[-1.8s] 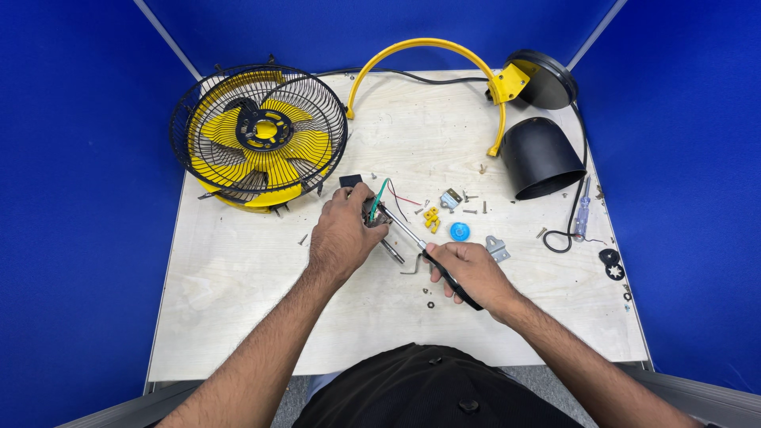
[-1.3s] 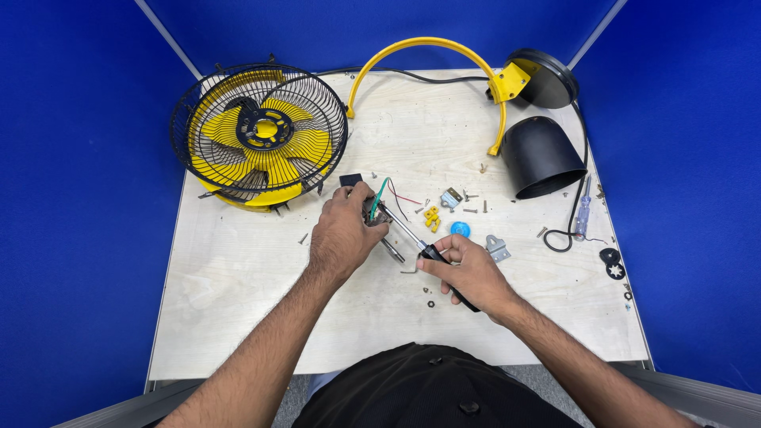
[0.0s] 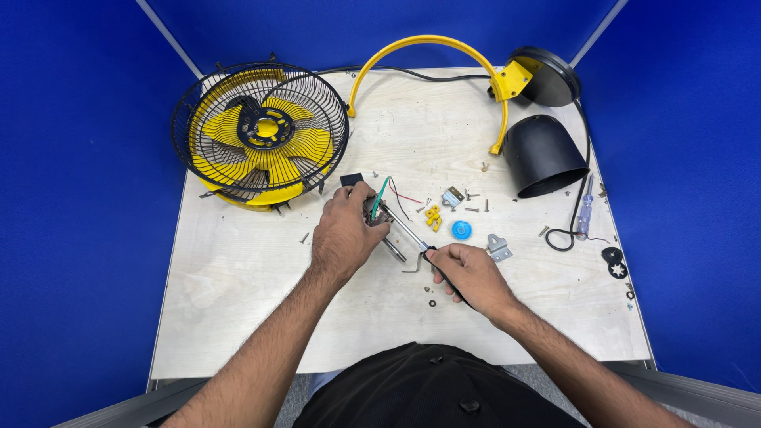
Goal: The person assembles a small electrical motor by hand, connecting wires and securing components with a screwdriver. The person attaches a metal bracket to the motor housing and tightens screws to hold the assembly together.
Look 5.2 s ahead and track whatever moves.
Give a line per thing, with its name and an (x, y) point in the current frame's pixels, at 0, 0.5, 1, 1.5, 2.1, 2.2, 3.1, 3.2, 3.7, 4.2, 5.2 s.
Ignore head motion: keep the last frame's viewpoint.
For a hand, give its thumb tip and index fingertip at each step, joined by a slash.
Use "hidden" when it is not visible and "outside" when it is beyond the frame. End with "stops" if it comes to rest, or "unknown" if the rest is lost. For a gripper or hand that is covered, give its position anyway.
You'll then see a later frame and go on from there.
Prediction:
right hand: (431, 256)/(431, 270) (432, 257)/(431, 269) (433, 257)/(430, 272) (435, 254)/(432, 267) (434, 254)/(434, 273) (433, 255)/(435, 274) (420, 259)/(429, 279) (419, 256)/(425, 277) (414, 251)/(419, 270) (421, 255)/(429, 263) (421, 243)/(416, 259)

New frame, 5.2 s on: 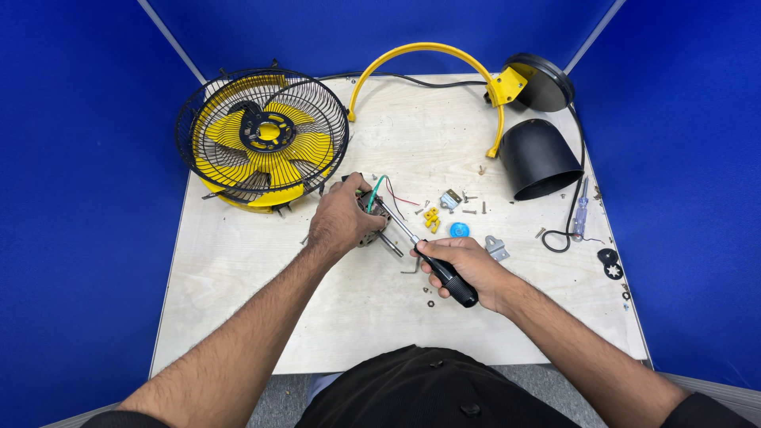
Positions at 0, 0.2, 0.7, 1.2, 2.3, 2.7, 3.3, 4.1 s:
small metal electric motor with wires: (367, 214) (368, 214) (370, 211) (371, 207) (374, 211) (371, 209) (368, 220) (393, 217)
black-handled screwdriver: (426, 252) (425, 252) (425, 249) (425, 245) (509, 225) (507, 205) (503, 200) (503, 200)
left hand: (384, 227)/(364, 194) (383, 227)/(364, 195) (384, 225)/(367, 193) (384, 227)/(368, 192) (388, 233)/(374, 195) (383, 209)/(351, 180) (359, 205)/(354, 200) (377, 226)/(381, 205)
right hand: (420, 245)/(415, 261) (420, 249)/(421, 268) (423, 247)/(424, 266) (426, 243)/(435, 270) (505, 238)/(513, 227) (504, 217)/(516, 202) (488, 231)/(487, 225) (382, 247)/(410, 209)

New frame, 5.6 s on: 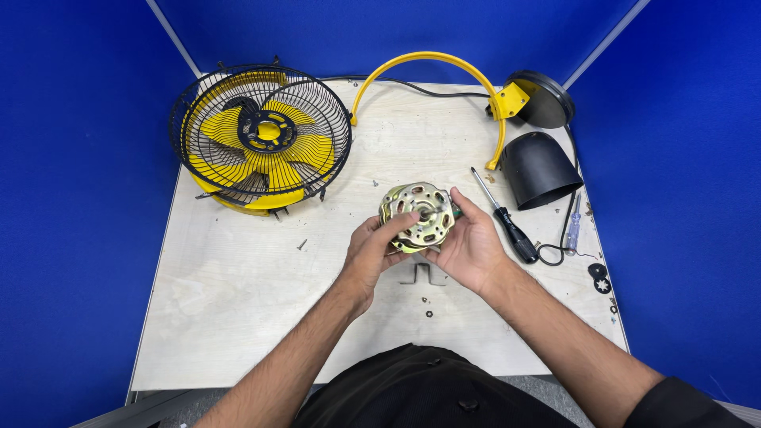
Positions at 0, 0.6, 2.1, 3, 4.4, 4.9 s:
small metal electric motor with wires: (417, 218) (395, 214) (393, 207) (411, 218) stops
small silver screw: hidden hidden (469, 220) (408, 213) hidden hidden
left hand: (411, 214)/(406, 223) (381, 206)/(394, 225) (404, 227)/(361, 200) (416, 241)/(395, 210) (412, 244)/(390, 205) (418, 240)/(386, 202)
right hand: (455, 188)/(422, 196) (424, 204)/(411, 202) (473, 228)/(477, 227) (413, 219)/(419, 217) (416, 196)/(411, 190) (395, 199)/(388, 189)

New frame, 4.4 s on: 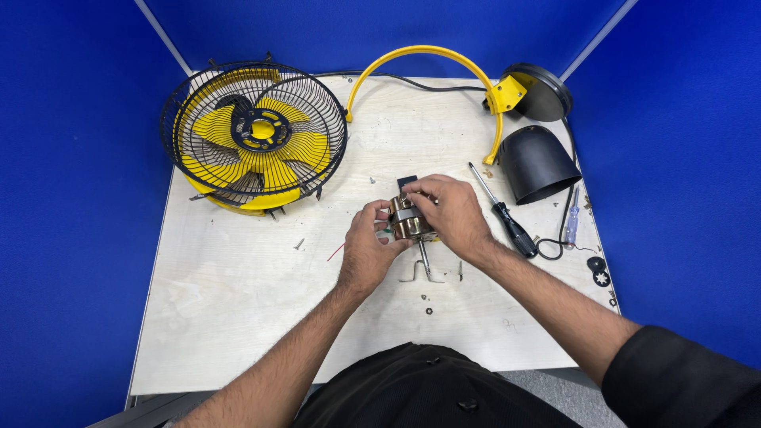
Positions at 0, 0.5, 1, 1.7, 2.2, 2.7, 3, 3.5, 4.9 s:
small metal electric motor with wires: (409, 218) (407, 219) (407, 219) (413, 230) (407, 232) (404, 225) (400, 220) stops
left hand: (410, 245)/(388, 205) (416, 241)/(384, 203) (423, 245)/(386, 207) (390, 235)/(377, 217) (426, 260)/(402, 210) (412, 256)/(402, 206) (404, 249)/(395, 201) (403, 243)/(397, 199) (409, 244)/(396, 205)
right hand: (413, 197)/(408, 191) (393, 200)/(386, 189) (408, 198)/(393, 186) (432, 219)/(437, 215) (451, 255)/(444, 242) (427, 274)/(433, 241) (436, 264)/(446, 240) (409, 287)/(423, 268) (410, 219)/(417, 226)

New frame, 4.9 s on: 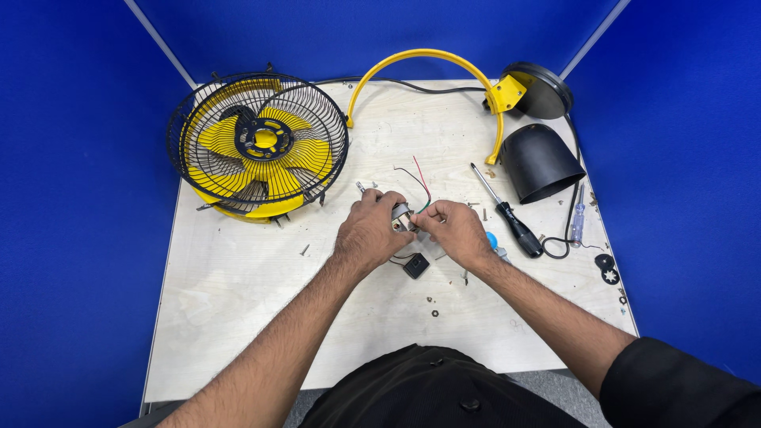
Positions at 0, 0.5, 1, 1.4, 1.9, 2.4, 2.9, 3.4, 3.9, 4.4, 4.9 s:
black-handled screwdriver: (504, 210) (504, 210) (512, 209) (500, 219) (454, 269) (451, 270) stops
left hand: (412, 243)/(397, 205) (410, 241)/(398, 206) (411, 240)/(400, 205) (409, 238)/(399, 205) (409, 237)/(398, 205) (409, 236)/(398, 203) (409, 238)/(398, 203) (411, 221)/(399, 210) stops
right hand: (412, 218)/(420, 225) (453, 214)/(457, 208) (506, 225)/(524, 207) (501, 229)/(507, 226) (452, 276)/(455, 282) (453, 276)/(453, 283) (454, 276)/(450, 295) (455, 277)/(452, 296) (453, 279)/(447, 300) (456, 280)/(439, 293) (458, 275)/(440, 290)

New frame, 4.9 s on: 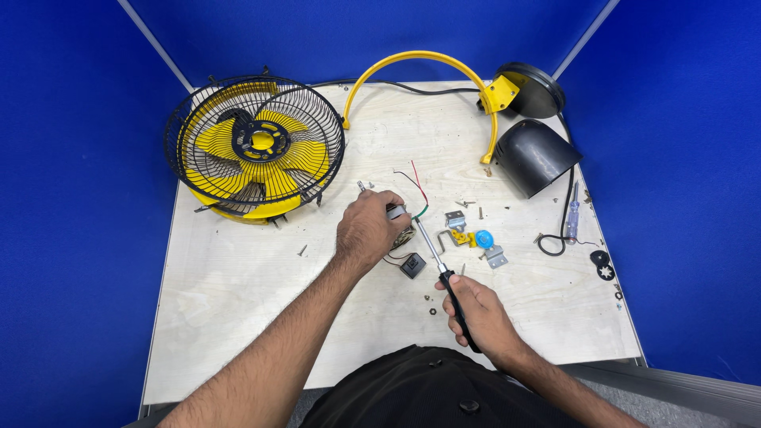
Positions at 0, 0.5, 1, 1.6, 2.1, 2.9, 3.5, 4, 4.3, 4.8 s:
right hand: (456, 277)/(438, 292) (451, 278)/(435, 293) (447, 288)/(458, 277) (447, 272)/(440, 280) (455, 271)/(438, 290) (461, 270)/(454, 301) (445, 275)/(441, 254) (442, 273)/(435, 256) (439, 271)/(434, 253) (432, 280)/(439, 258)

